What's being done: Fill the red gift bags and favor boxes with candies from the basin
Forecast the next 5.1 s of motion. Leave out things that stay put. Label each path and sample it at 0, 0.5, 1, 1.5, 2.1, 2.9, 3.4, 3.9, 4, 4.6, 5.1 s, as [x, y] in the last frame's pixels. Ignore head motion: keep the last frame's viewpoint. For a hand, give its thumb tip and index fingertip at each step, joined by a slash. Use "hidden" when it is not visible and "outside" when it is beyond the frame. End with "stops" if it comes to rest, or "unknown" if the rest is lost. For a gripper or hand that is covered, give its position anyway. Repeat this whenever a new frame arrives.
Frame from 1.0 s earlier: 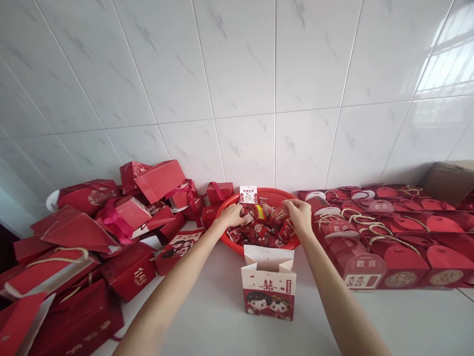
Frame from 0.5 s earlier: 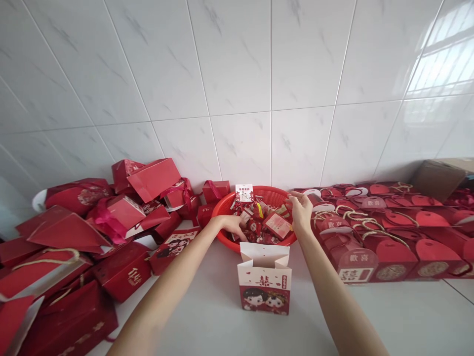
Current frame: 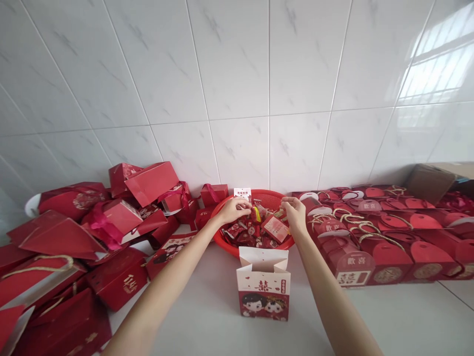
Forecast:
red and white gift bag with cartoon couple: [264, 287] [264, 287] [264, 287] [265, 287] [266, 291] [266, 291] [266, 290] [267, 290] [267, 290] [268, 287] [272, 279]
bunch of wrapped candies in pink and clear wrappers: [281, 211] [279, 208] [271, 204] [262, 243] [265, 264] hidden hidden hidden hidden hidden hidden
left hand: [250, 210]/[253, 209] [269, 210]/[268, 211] [267, 213]/[266, 200] [257, 259]/[259, 248] [257, 275]/[262, 245] [258, 274]/[262, 253] [258, 270]/[262, 245] [259, 266]/[264, 246] [259, 266]/[264, 245] [259, 264]/[266, 245] [255, 254]/[262, 247]
right hand: [283, 203]/[283, 200] [283, 200]/[282, 200] [272, 203]/[273, 203] [265, 230]/[262, 235] [270, 256]/[272, 267] [267, 262]/[259, 276] [273, 256]/[263, 272] [274, 251]/[261, 260] [270, 256]/[258, 270] [273, 256]/[268, 269] [278, 246]/[272, 234]

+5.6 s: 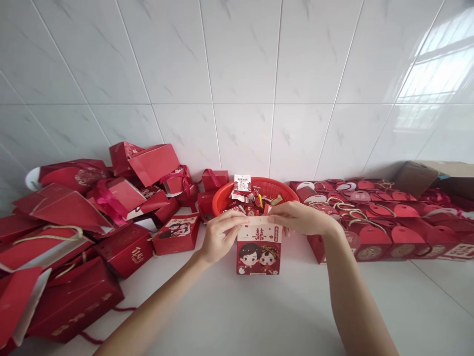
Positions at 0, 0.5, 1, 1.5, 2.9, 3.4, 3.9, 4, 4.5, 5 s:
red and white gift bag with cartoon couple: [259, 247] [264, 253] [264, 252] [264, 253] outside [473, 276] stops
left hand: [244, 222]/[251, 225] [252, 234]/[257, 231] [254, 232]/[259, 227] [253, 232]/[258, 229] [253, 235]/[255, 235] [255, 237]/[257, 238] [255, 238]/[257, 239] [253, 234]/[255, 235] [200, 214]/[194, 208] [174, 190]/[177, 187]
right hand: [267, 218]/[275, 228] [271, 230]/[279, 230] [270, 227]/[277, 231] [277, 240]/[277, 239] outside unknown

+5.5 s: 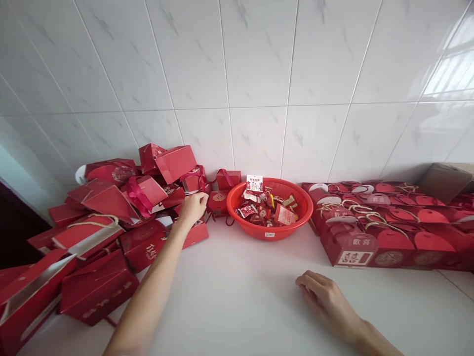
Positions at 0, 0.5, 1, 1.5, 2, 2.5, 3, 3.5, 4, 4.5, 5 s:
red favor box with red cord handles: [217, 203] [217, 200] [214, 198] [268, 239] [277, 265] [281, 256] [274, 255] [272, 270] [271, 281] [265, 265] [262, 264]
left hand: [207, 201]/[213, 200] [217, 205]/[216, 200] [207, 192]/[212, 193] [245, 205]/[246, 212] [275, 229]/[269, 243] [277, 230]/[284, 230] [245, 248]/[268, 237] [269, 275]/[267, 245] [266, 290]/[265, 265] [257, 241]/[244, 248] [261, 202]/[261, 203]
right hand: [306, 282]/[297, 290] [305, 283]/[298, 291] [306, 282]/[298, 291] [318, 248]/[314, 240] [277, 267]/[275, 272] [284, 248]/[285, 262] [305, 248]/[287, 250] [280, 255]/[292, 265] [298, 306]/[280, 264] [287, 275]/[286, 251] [276, 190]/[277, 196]

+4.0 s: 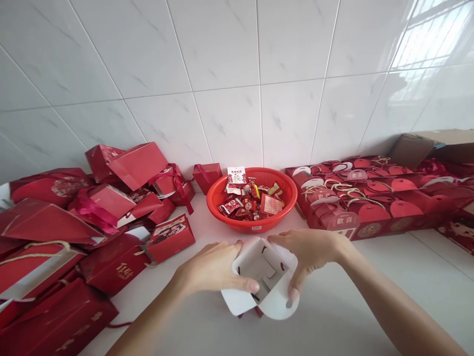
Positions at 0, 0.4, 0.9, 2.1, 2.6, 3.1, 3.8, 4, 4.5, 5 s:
red favor box with red cord handles: [260, 280] [253, 263] stops
bunch of wrapped candies in red and patterned wrappers: hidden hidden hidden [260, 186] [269, 178] [275, 175] stops
left hand: [256, 291]/[253, 263] [242, 240]/[230, 249] [244, 196]/[245, 197] [253, 192]/[259, 179] [240, 189]/[242, 192] [251, 201]/[252, 196] [248, 205]/[253, 202] [252, 197]/[254, 197] [263, 201]/[262, 199] [259, 194]/[258, 189]
right hand: [289, 301]/[269, 260] [276, 270]/[274, 244] [257, 183]/[259, 189] [260, 181]/[264, 182] [273, 173]/[276, 175] [279, 171]/[283, 176] stops

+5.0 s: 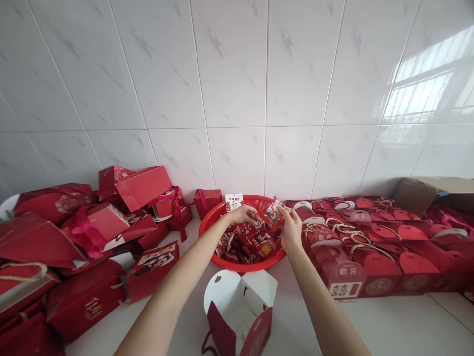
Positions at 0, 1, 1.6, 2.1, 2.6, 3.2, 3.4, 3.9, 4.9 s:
left hand: [258, 228]/[257, 222] [253, 239]/[261, 233] [247, 210]/[257, 209] [254, 209]/[260, 204] [263, 216]/[265, 212] [245, 230]/[252, 228] [250, 243]/[258, 239] [250, 223]/[254, 223] [251, 241]/[250, 238]

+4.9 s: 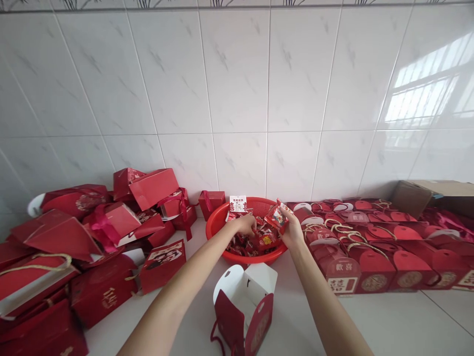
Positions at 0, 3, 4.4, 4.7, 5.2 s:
red favor box with red cord handles: [244, 311] [238, 325] [243, 336] [256, 339] [264, 327]
bunch of wrapped candies in red and patterned wrappers: [278, 217] [238, 311] hidden hidden hidden
left hand: [253, 239]/[253, 237] [217, 327]/[205, 320] [241, 330]/[247, 287] [256, 324]/[249, 311] [260, 341]/[266, 305]
right hand: [278, 206]/[280, 206] [256, 304]/[256, 287] [246, 323]/[250, 293] [251, 333]/[261, 301] [269, 303]/[290, 311]

